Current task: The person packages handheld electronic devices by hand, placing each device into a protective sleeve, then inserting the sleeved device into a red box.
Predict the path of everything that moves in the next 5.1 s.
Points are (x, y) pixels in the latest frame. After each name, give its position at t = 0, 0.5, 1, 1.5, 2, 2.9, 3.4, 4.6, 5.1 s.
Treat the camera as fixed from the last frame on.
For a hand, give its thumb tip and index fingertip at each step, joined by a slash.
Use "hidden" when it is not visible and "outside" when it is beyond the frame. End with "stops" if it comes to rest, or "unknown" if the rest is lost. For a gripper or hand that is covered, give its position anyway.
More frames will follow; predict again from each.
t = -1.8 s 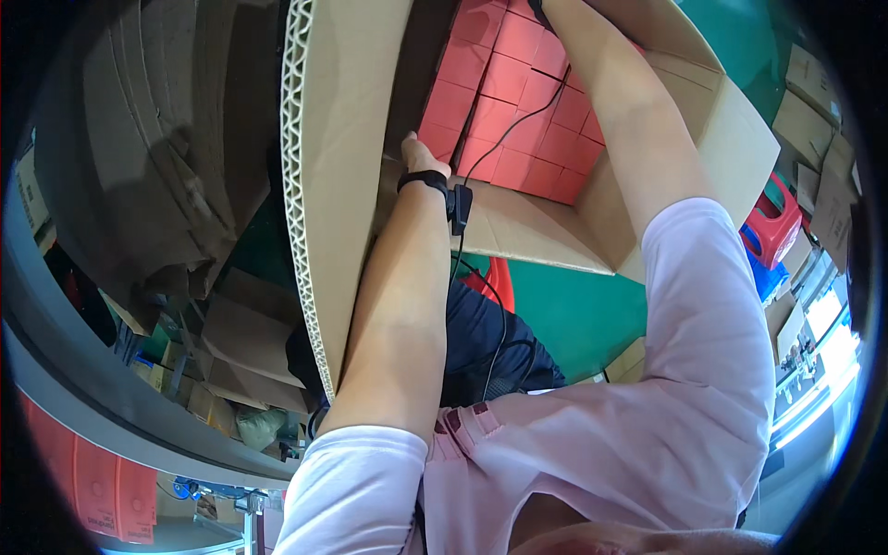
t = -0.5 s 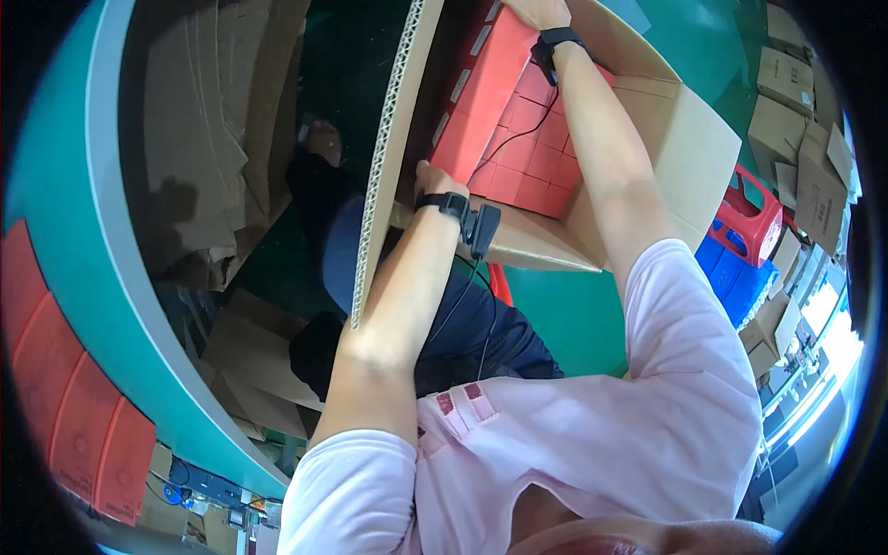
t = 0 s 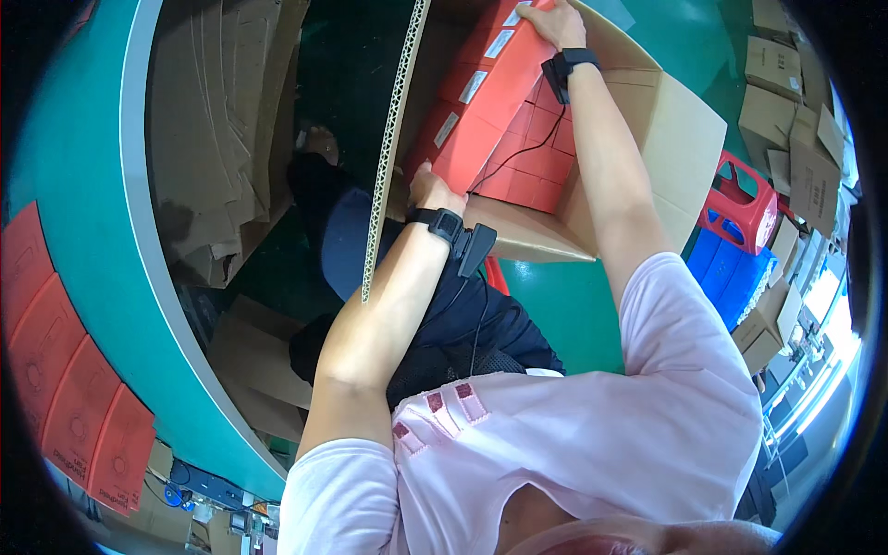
row of red fan boxes: (488, 90) (547, 109) (661, 107) (651, 84) (320, 217) (228, 231) (215, 237) stops
red fan box: hidden hidden hidden hidden hidden (291, 142) (289, 126) (302, 157) (395, 128)
left hand: (428, 157)/(442, 154) (448, 155)/(458, 151) (510, 138)/(503, 126) (499, 135)/(486, 109) (239, 375)/(253, 343) (186, 334)/(151, 334) (194, 346)/(137, 360) (383, 157)/(257, 150) (412, 165)/(337, 73)
right hand: (524, 4)/(550, 6) (628, 45)/(647, 50) (812, 164)/(829, 183) unknown

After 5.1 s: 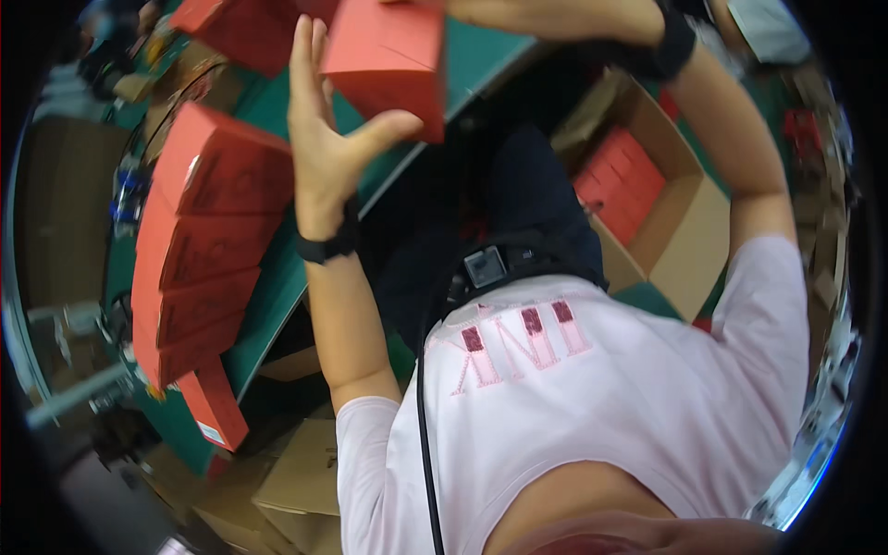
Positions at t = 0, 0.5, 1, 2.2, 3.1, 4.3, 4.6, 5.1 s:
red fan box: (388, 62) (479, 28) outside outside (396, 22) (427, 8) stops
white protective sleeve: hidden hidden hidden (417, 35) outside outside outside (417, 37)
clear plastic tray: hidden hidden hidden (441, 20) outside (479, 10) stops
left hand: (411, 103)/(300, 26) (482, 22)/outside (518, 74)/outside (460, 92)/outside (447, 36)/outside outside outside (289, 101)/(326, 68)
right hand: outside outside outside (544, 20)/outside outside unknown

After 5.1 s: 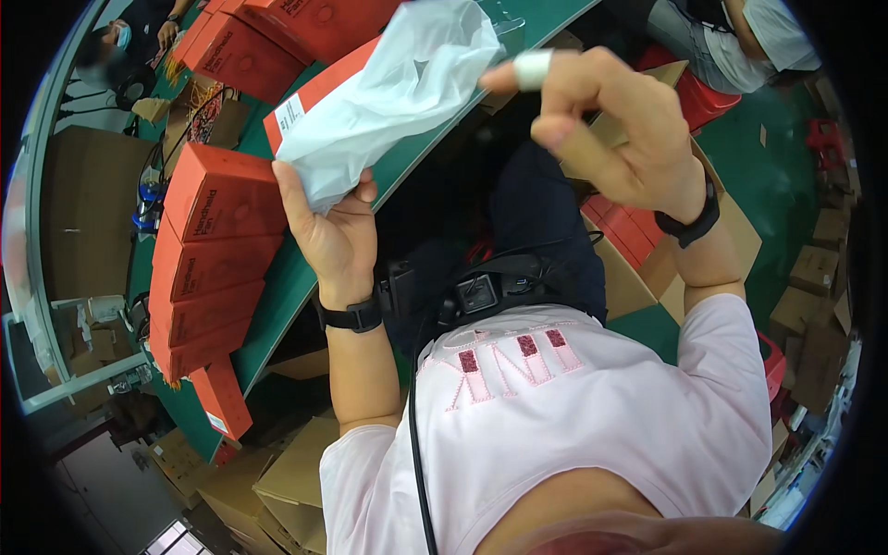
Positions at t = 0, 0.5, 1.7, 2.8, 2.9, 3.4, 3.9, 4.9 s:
white protective sleeve: (388, 100) (399, 128) (350, 125) (347, 123) (346, 121) (348, 115) (331, 94) (442, 78)
gray handheld fan: hidden hidden (494, 142) (440, 146) (440, 143) (442, 141) (485, 119) hidden
left hand: (272, 168)/(309, 131) (255, 211)/(291, 149) (253, 140)/(311, 84) (270, 103)/(303, 69) (271, 99)/(307, 67) (274, 94)/(309, 68) (289, 80)/(320, 54) (405, 64)/(436, 45)
right hand: (542, 133)/(554, 107) (518, 121)/(471, 117) (464, 167)/(448, 108) (456, 144)/(441, 121) (456, 143)/(441, 119) (459, 144)/(443, 107) (468, 152)/(481, 33) (595, 128)/(629, 38)

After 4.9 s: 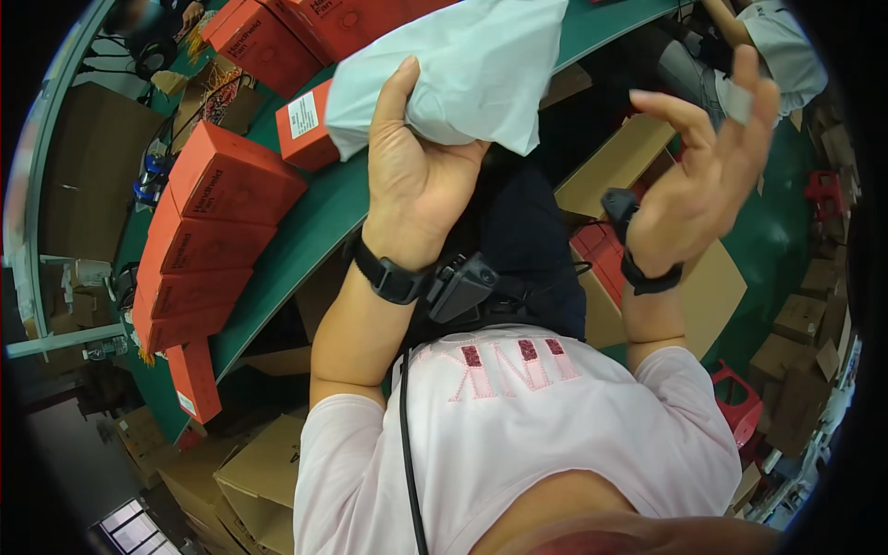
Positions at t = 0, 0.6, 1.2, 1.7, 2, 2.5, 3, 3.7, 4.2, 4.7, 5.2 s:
red fan box: (308, 128) (308, 128) (336, 67) (321, 79) (321, 76) (349, 90) outside (362, 20) (415, 10) (420, 7) (420, 18)
white protective sleeve: (451, 76) (595, 159) outside (431, 47) (424, 50) (433, 48) outside outside (349, 1) (340, 3) outside
clear plastic tray: (472, 39) (472, 39) (472, 39) (472, 39) (472, 39) (456, 56) outside outside outside outside outside
left hand: (417, 53)/(450, 43) (559, 199)/(549, 163) (445, 60)/(392, 27) (366, 56)/(358, 29) (392, 53)/(366, 24) (411, 92)/(367, 34) (415, 13)/outside outside outside (433, 38)/outside (444, 85)/outside
right hand: (602, 144)/(646, 59) (558, 163)/(528, 150) (561, 9)/outside (477, 50)/(449, 20) (452, 48)/outside (437, 34)/(453, 51) outside outside (495, 26)/(409, 3) outside outside

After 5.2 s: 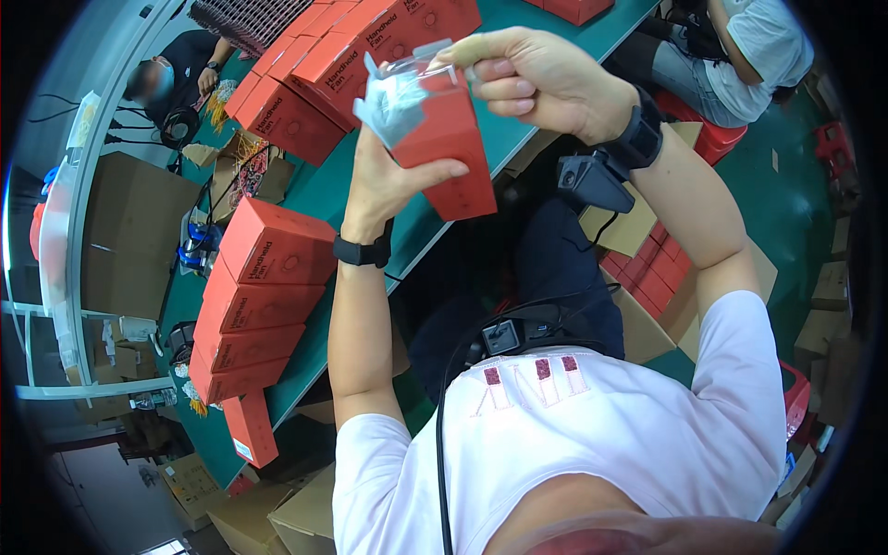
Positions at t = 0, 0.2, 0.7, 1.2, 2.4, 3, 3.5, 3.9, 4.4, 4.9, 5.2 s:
red fan box: (441, 139) (443, 138) (447, 138) (442, 127) (422, 138) (428, 140) (417, 136) (416, 133) (423, 134) (398, 245) (279, 185)
white protective sleeve: (393, 104) (390, 76) (387, 93) (417, 101) hidden hidden hidden hidden hidden hidden hidden
clear plastic tray: (416, 80) (400, 72) (398, 88) hidden hidden hidden hidden hidden hidden hidden hidden
left hand: (463, 167)/(401, 77) (463, 165)/(397, 73) (432, 119)/(371, 41) (429, 120)/(379, 52) (419, 121)/(377, 61) (461, 149)/(407, 99) (460, 147)/(370, 100) (459, 148)/(370, 101) (470, 146)/(368, 98) (318, 211)/(370, 191) (337, 304)/(377, 274)
right hand: (452, 41)/(432, 57) (446, 13)/(448, 34) (457, 74)/(420, 56) (478, 76)/(471, 63) (468, 121)/(462, 123) (432, 138)/(412, 90) (401, 107)/(403, 70) (409, 93)/(398, 73) (415, 82)/(402, 73) (459, 270)/(376, 282) (250, 177)/(254, 106)

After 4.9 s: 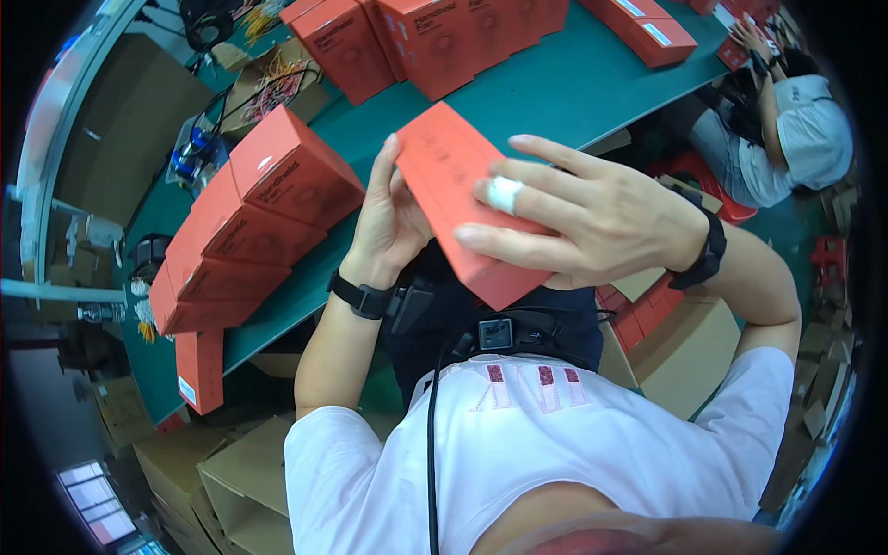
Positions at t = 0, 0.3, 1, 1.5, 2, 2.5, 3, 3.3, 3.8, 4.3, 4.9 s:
red fan box: (469, 201) (348, 91) hidden hidden hidden hidden hidden hidden hidden hidden hidden
red fan box: (296, 169) (296, 169) (301, 182) (431, 164) (449, 146) (451, 114) (481, 119) (500, 125) (513, 127) (462, 128) (449, 157)
left hand: (377, 137)/(432, 139) (367, 249)/(409, 229) (382, 503)/(406, 495) (355, 154)/(389, 119) (505, 186)/(411, 121) (480, 172)/(381, 114) (519, 162)/(476, 65) (526, 176)/(484, 73) (548, 183)/(509, 79) (486, 158)/(439, 55) (464, 196)/(472, 126)
right hand: (537, 247)/(469, 230) (326, 65)/outside (297, 184)/(269, 123) (511, 243)/(538, 167) (549, 153)/(534, 93) (496, 105)/(458, 50) (525, 99)/(514, 64) (538, 137)/(532, 82) (576, 149)/(574, 98) (545, 98)/(540, 93) (571, 169)/(591, 159)

